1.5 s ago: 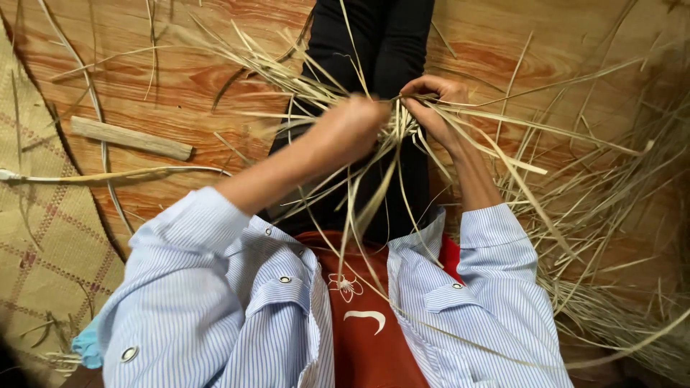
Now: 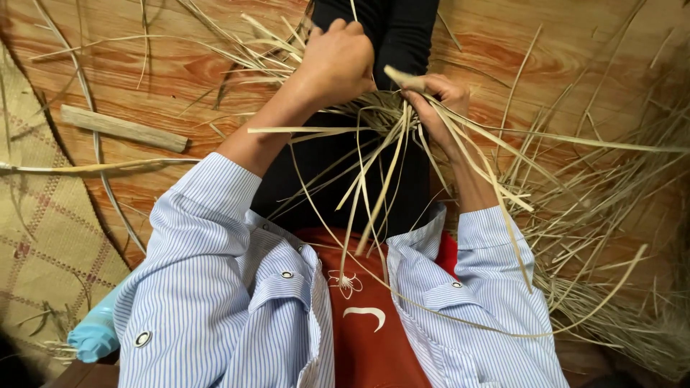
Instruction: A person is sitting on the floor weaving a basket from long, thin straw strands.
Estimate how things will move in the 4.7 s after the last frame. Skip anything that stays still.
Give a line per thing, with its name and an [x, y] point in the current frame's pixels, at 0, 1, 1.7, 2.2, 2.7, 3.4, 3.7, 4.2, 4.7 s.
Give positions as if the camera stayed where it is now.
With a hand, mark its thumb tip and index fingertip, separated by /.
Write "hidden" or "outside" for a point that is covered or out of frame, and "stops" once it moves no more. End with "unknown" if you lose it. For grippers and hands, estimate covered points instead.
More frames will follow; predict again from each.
partly woven straw basket with long loose strands: [388, 108] [394, 107] [397, 103] [403, 95] [402, 93] [402, 97] [399, 95] [394, 97] [402, 96]
left hand: [365, 84]/[359, 75] [378, 84]/[381, 85] [406, 64]/[389, 62] [375, 115]/[361, 121] [379, 90]/[371, 96] [364, 200]/[367, 188] [400, 18]/[398, 12] [384, 55]/[369, 53] [388, 78]/[398, 81]
right hand: [404, 93]/[401, 79] [406, 90]/[407, 82] [408, 88]/[406, 80] [417, 85]/[411, 72] [411, 83]/[409, 74] [416, 78]/[414, 70] [417, 81]/[414, 73] [415, 86]/[410, 78] [409, 83]/[415, 71]

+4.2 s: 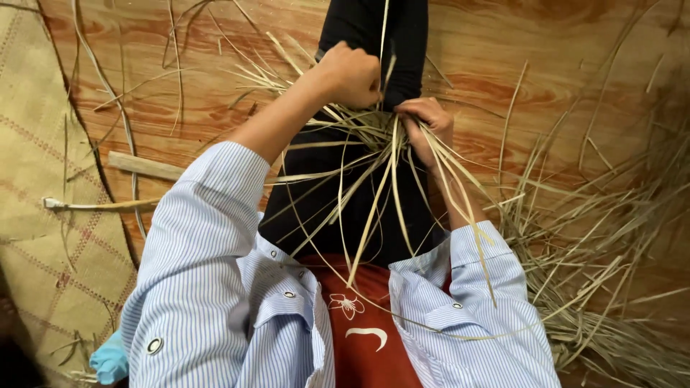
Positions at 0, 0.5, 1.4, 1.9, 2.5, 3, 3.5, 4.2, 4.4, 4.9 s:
left hand: [373, 93]/[360, 92] [376, 111]/[385, 113] [375, 111]/[373, 112] [378, 112]/[381, 116] [379, 116]/[391, 114] [385, 109]/[387, 114] [378, 114]/[390, 114] [389, 111]/[387, 113] [388, 111]/[391, 113] [345, 331]/[349, 331]
right hand: [401, 117]/[396, 110] [396, 115]/[400, 105] [397, 109]/[400, 100] [396, 118]/[400, 103] [402, 110]/[402, 112] [396, 116]/[396, 110] [397, 117]/[398, 111] [402, 112]/[398, 108] [393, 115]/[401, 110] [406, 104]/[407, 96]

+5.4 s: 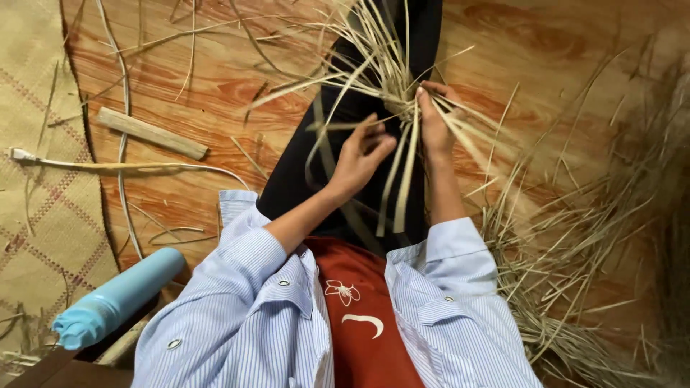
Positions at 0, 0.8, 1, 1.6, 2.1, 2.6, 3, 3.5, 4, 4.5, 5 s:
partly woven straw basket with long loose strands: [403, 101] [403, 103] [410, 105] [415, 117] [409, 118] [405, 120] [408, 114] [413, 117] [410, 122] [403, 122] [402, 122]
left hand: [394, 143]/[374, 116] [393, 114]/[393, 85] [402, 107]/[402, 94] [404, 128]/[406, 116] [401, 138]/[401, 130] [399, 129]/[399, 124] [397, 119]/[397, 110] [405, 127]/[412, 102] [407, 128]/[403, 120] [389, 135]/[384, 133] [384, 129]/[383, 132]
right hand: [416, 92]/[421, 85] [425, 95]/[430, 91] [422, 100]/[427, 93] [425, 112]/[427, 101] [414, 108]/[415, 103] [413, 106]/[413, 101] [417, 104]/[416, 100] [418, 104]/[417, 103] [418, 108]/[417, 104] [415, 112]/[418, 108] [418, 113]/[422, 109]

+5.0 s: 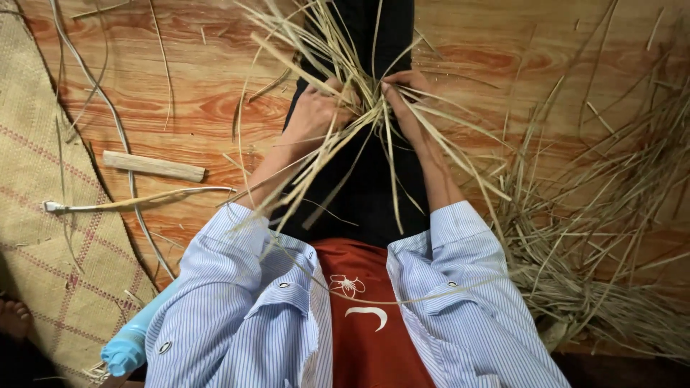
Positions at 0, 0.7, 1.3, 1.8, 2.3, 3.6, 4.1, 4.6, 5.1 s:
partly woven straw basket with long loose strands: [371, 101] [367, 101] [372, 87] [372, 66] [379, 59] hidden hidden [375, 47] [395, 61]
left hand: [354, 113]/[355, 116] [345, 122]/[350, 119] [346, 100]/[348, 98] [352, 69]/[354, 66] [377, 52]/[373, 47] unknown
right hand: [386, 88]/[389, 82] [380, 101]/[394, 64] [393, 178]/[416, 131] [452, 111]/[446, 38] [416, 76]/[417, 91] [431, 68]/[436, 66] [420, 91]/[421, 82] [424, 83]/[424, 71] [412, 84]/[412, 81]

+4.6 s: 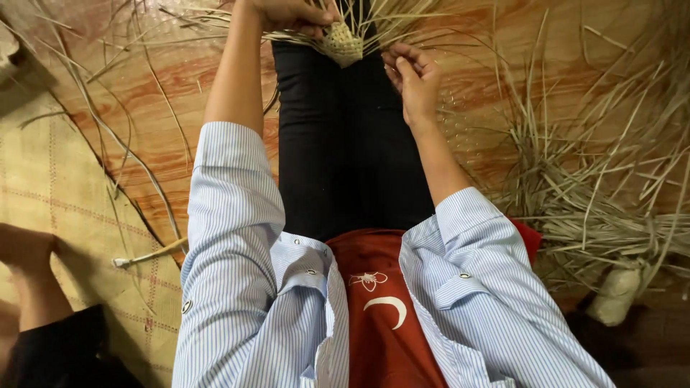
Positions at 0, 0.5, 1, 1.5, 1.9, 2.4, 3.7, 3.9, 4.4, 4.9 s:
partly woven straw basket with long loose strands: [343, 41] [362, 47] [381, 41] [369, 49] [347, 51] [345, 58] [322, 56] [330, 27] [336, 36] [326, 54]
left hand: [333, 21]/[341, 19] [355, 48]/[357, 40] [376, 54]/[374, 52] [381, 118]/[380, 113] [419, 152]/[423, 147] [324, 110]/[313, 89] [322, 72]/[294, 43] [339, 29]/[310, 0] [315, 63]/[315, 43] [355, 83]/[315, 51]
right hand: [399, 62]/[397, 50] [388, 66]/[388, 63] [385, 60]/[390, 60] [379, 65]/[391, 64] [369, 66]/[380, 57] [361, 62]/[373, 53] [344, 75]/[332, 47] [342, 63]/[332, 39] [340, 65]/[334, 37] [340, 79]/[324, 21]

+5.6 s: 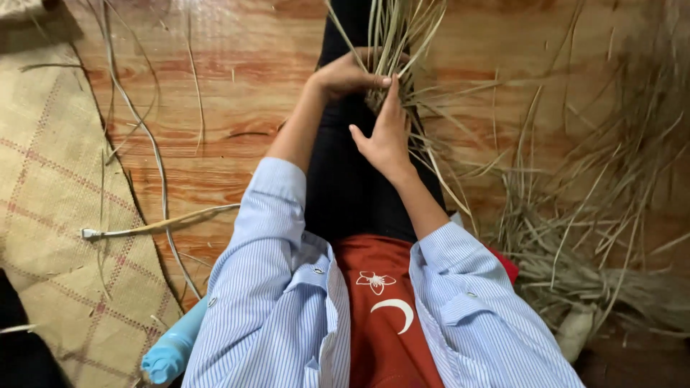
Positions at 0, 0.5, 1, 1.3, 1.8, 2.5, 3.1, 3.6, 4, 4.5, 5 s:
partly woven straw basket with long loose strands: [386, 91] [392, 111] [384, 112] [355, 110] [369, 123] [369, 124] [366, 118] [367, 121] [371, 125] [366, 130] [365, 132]
left hand: [389, 85]/[400, 62] [329, 69]/[319, 65] [376, 112]/[370, 98] [338, 107]/[341, 104] [368, 95]/[366, 58] [353, 93]/[353, 79] [359, 106]/[359, 83] [352, 112]/[363, 101] [357, 133]/[364, 137] [361, 159]/[360, 160] [364, 175]/[381, 159]
right hand: [354, 128]/[398, 80] [449, 150]/[456, 111] [401, 120]/[393, 104] [359, 130]/[356, 103] [340, 158]/[348, 132] [337, 170]/[341, 140] [398, 140]/[380, 130] [387, 125]/[355, 106] [385, 121]/[366, 101] [378, 140]/[397, 119] [361, 132]/[364, 117]

